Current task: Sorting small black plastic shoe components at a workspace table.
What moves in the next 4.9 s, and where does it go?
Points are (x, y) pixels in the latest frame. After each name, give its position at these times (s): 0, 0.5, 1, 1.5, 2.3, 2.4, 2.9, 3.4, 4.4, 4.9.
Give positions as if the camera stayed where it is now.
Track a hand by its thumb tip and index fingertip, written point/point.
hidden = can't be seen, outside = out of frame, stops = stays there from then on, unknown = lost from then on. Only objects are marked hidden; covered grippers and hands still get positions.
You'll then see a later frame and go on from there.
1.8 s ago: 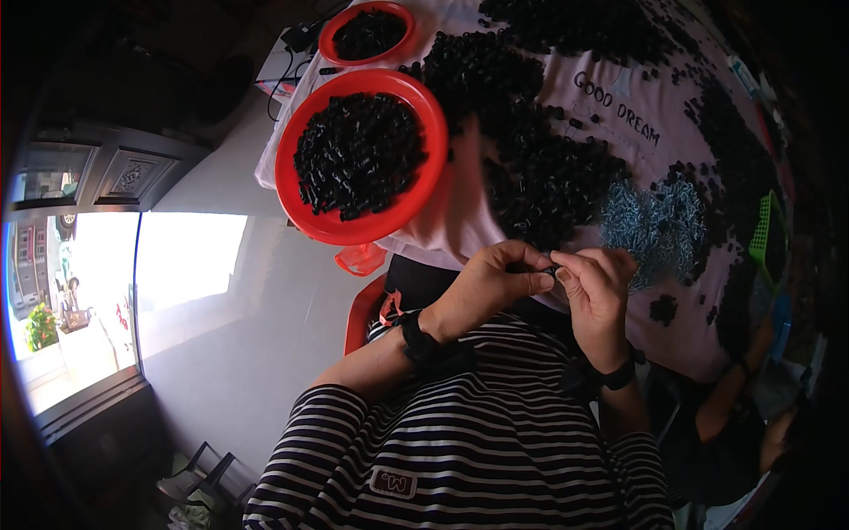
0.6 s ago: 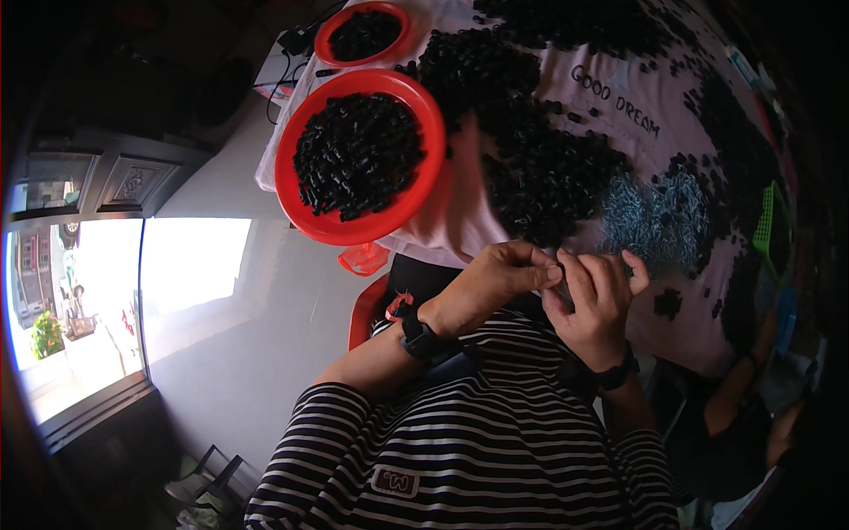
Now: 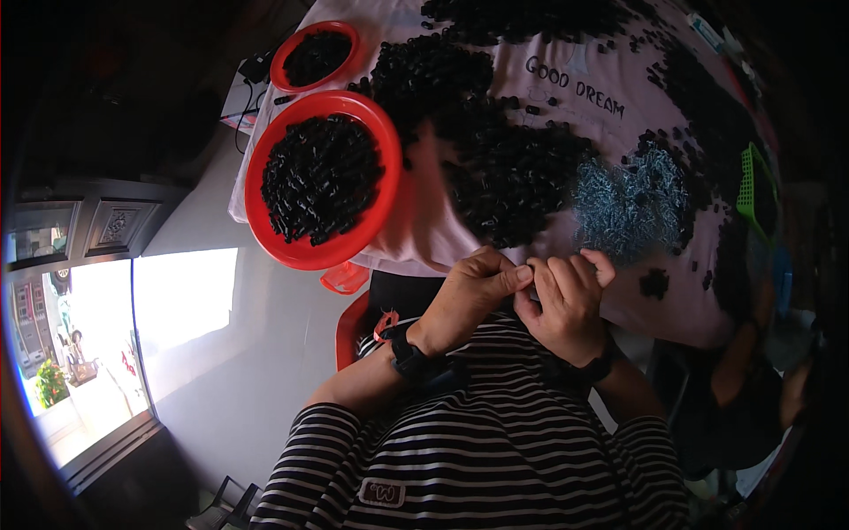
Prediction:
black plastic link assembly: (533, 269) (531, 267) (527, 282) hidden hidden hidden (533, 277) (532, 287) (503, 264) (502, 258)
left hand: (525, 268)/(521, 287) (525, 265)/(529, 271) (521, 271)/(518, 289) (527, 280)/(522, 283) (529, 284)/(519, 295) (531, 284)/(520, 295) (522, 269)/(522, 287) (528, 277)/(523, 292) (491, 253)/(505, 269) (490, 247)/(505, 262)
right hand: (528, 284)/(532, 265) (528, 275)/(537, 246) (523, 286)/(531, 269) (526, 287)/(532, 266) (528, 291)/(538, 289) (528, 291)/(538, 290) (529, 287)/(540, 264) (525, 291)/(537, 283) (532, 209)/(524, 189) (524, 188)/(521, 172)

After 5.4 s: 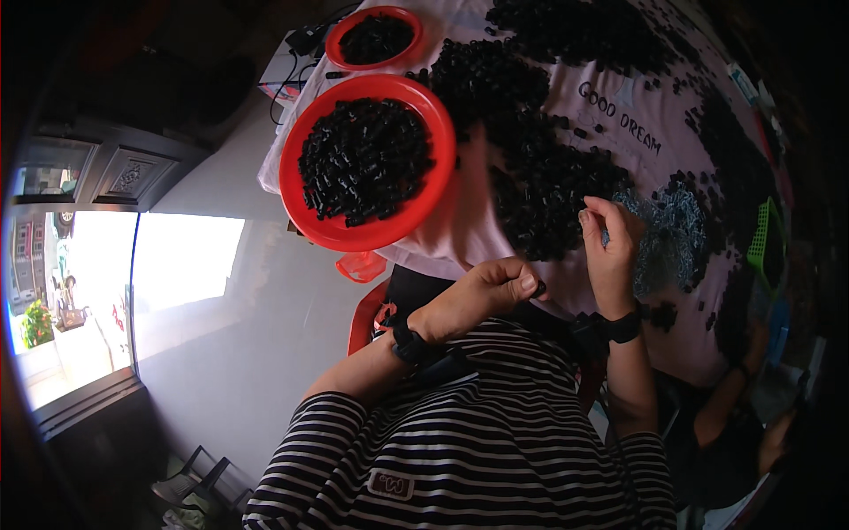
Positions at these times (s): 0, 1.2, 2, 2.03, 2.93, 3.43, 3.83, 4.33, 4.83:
black plastic link assembly: (540, 288) (537, 319) (537, 324) (537, 324) (545, 332) (542, 330) (536, 320) (527, 308) (518, 295)
small black plastic piece: hidden (560, 306) (544, 320) (544, 321) (549, 340) (545, 336) hidden hidden hidden
left hand: (536, 276)/(544, 295) (528, 310)/(534, 322) (532, 325)/(530, 327) (532, 325)/(530, 328) (535, 325)/(542, 328) (538, 327)/(536, 332) (540, 319)/(539, 328) (531, 308)/(540, 310) (510, 277)/(528, 290)
right hand: (582, 216)/(586, 202) (561, 311)/(561, 294) (546, 324)/(543, 314) (545, 324)/(543, 314) (536, 340)/(544, 314) (536, 331)/(550, 313) (535, 335)/(546, 319) (598, 263)/(600, 250) (589, 250)/(594, 247)

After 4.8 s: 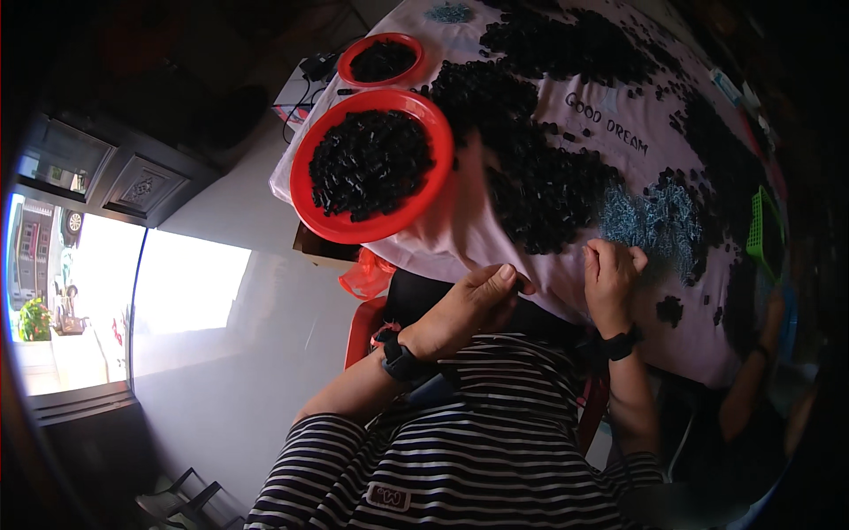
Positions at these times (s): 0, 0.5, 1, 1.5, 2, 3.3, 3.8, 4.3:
left hand: (510, 263)/(529, 282) (419, 170)/(415, 133) (509, 200)/(514, 192) (512, 203)/(517, 191) (525, 213)/(535, 193) (514, 195)/(510, 185) (540, 247)/(533, 216) (541, 196)/(536, 200)

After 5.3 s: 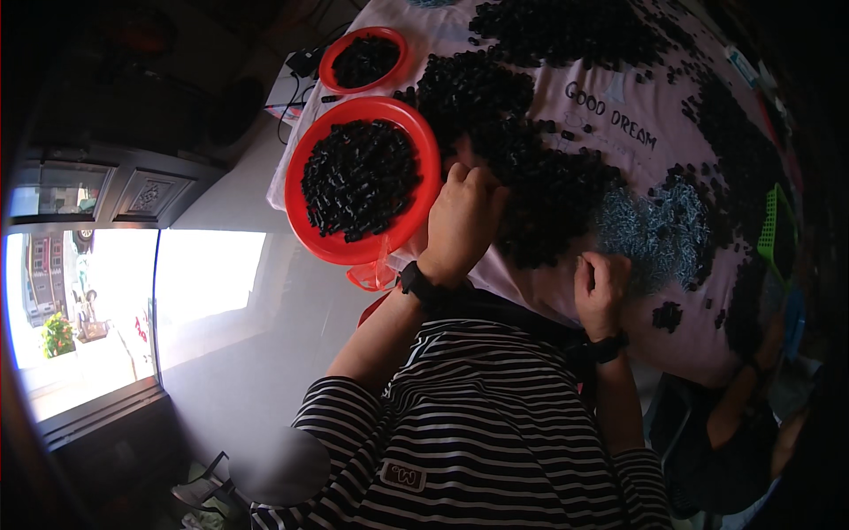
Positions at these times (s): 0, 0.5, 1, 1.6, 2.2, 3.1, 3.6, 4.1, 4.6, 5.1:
small metal wire clip: hidden hidden hidden hidden hidden hidden hidden hidden (560, 277) (535, 307)
left hand: (504, 195)/(495, 188) (525, 221)/(522, 215) (496, 202)/(494, 196) (520, 185)/(517, 177) (515, 189)/(508, 182) (511, 271)/(513, 262) (528, 249)/(528, 238) (519, 288)/(521, 277) (521, 305)/(529, 295) (525, 315)/(535, 301)
right hand: (584, 259)/(587, 252) (583, 259)/(587, 252) (584, 258)/(587, 252) (583, 259)/(586, 253) (582, 258)/(586, 253) (547, 288)/(544, 282) (552, 257)/(552, 255) (572, 245)/(576, 240) (567, 277)/(571, 267) (540, 309)/(543, 303)

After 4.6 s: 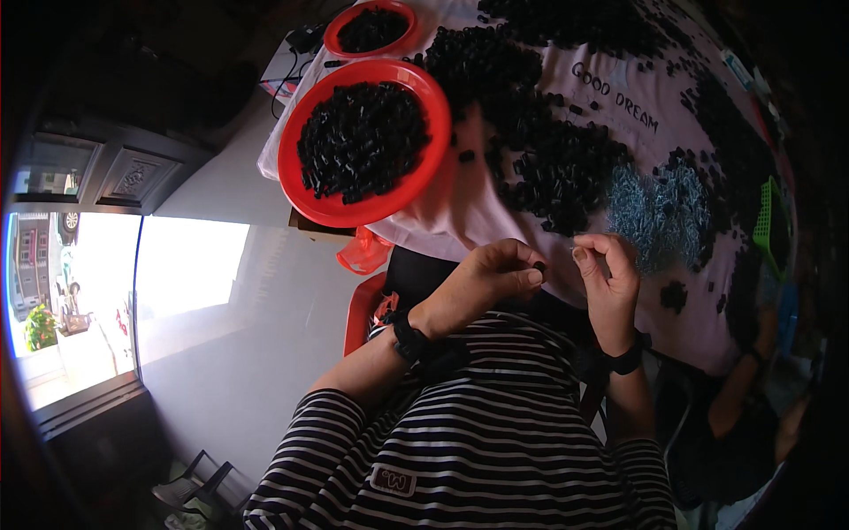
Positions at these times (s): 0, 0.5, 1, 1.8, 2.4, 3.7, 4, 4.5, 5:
small black plastic link: (539, 269) (542, 278) (544, 277) (543, 283) (542, 297) (547, 314) (543, 285) stops
small metal wire clip: (574, 248) (552, 276) (555, 281) hidden hidden hidden hidden hidden hidden
small black plastic piece: hidden hidden hidden hidden hidden hidden (567, 266) (552, 278) (553, 280)
left hand: (536, 276)/(542, 267) (542, 285)/(549, 272) (533, 279)/(540, 268) (537, 288)/(542, 279) (540, 305)/(544, 293) (537, 319)/(548, 309) (534, 295)/(545, 281) (540, 294)/(541, 282) (542, 290)/(548, 281)
right hand: (581, 248)/(586, 237) (556, 278)/(561, 271) (560, 284)/(563, 277) (569, 263)/(569, 247) (551, 232)/(551, 224) (519, 305)/(517, 289) (568, 275)/(568, 258) (554, 283)/(555, 268) (552, 301)/(557, 268)

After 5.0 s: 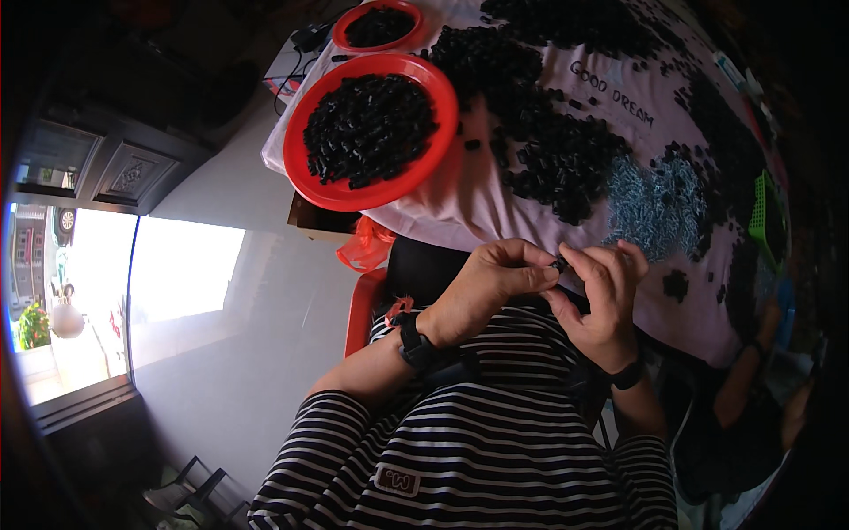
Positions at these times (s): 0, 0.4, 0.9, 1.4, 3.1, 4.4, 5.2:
small black plastic link: (556, 268) (561, 273) (566, 278) hidden hidden (574, 252) (569, 266)
small black plastic piece: (561, 264) (565, 272) (570, 283) hidden hidden hidden hidden
small metal wire clip: hidden hidden hidden hidden hidden (597, 251) (584, 264)
left hand: (551, 273)/(555, 265) (557, 272)/(562, 276) (558, 273)/(560, 286) (561, 278)/(563, 290) (554, 269)/(552, 271) (570, 248)/(578, 251) (564, 264)/(575, 261)
right hand: (560, 286)/(565, 249) (561, 287)/(567, 257) (563, 289)/(576, 255) (551, 295)/(569, 260) (625, 217)/(627, 211) (602, 253)/(604, 244) (592, 267)/(591, 252)

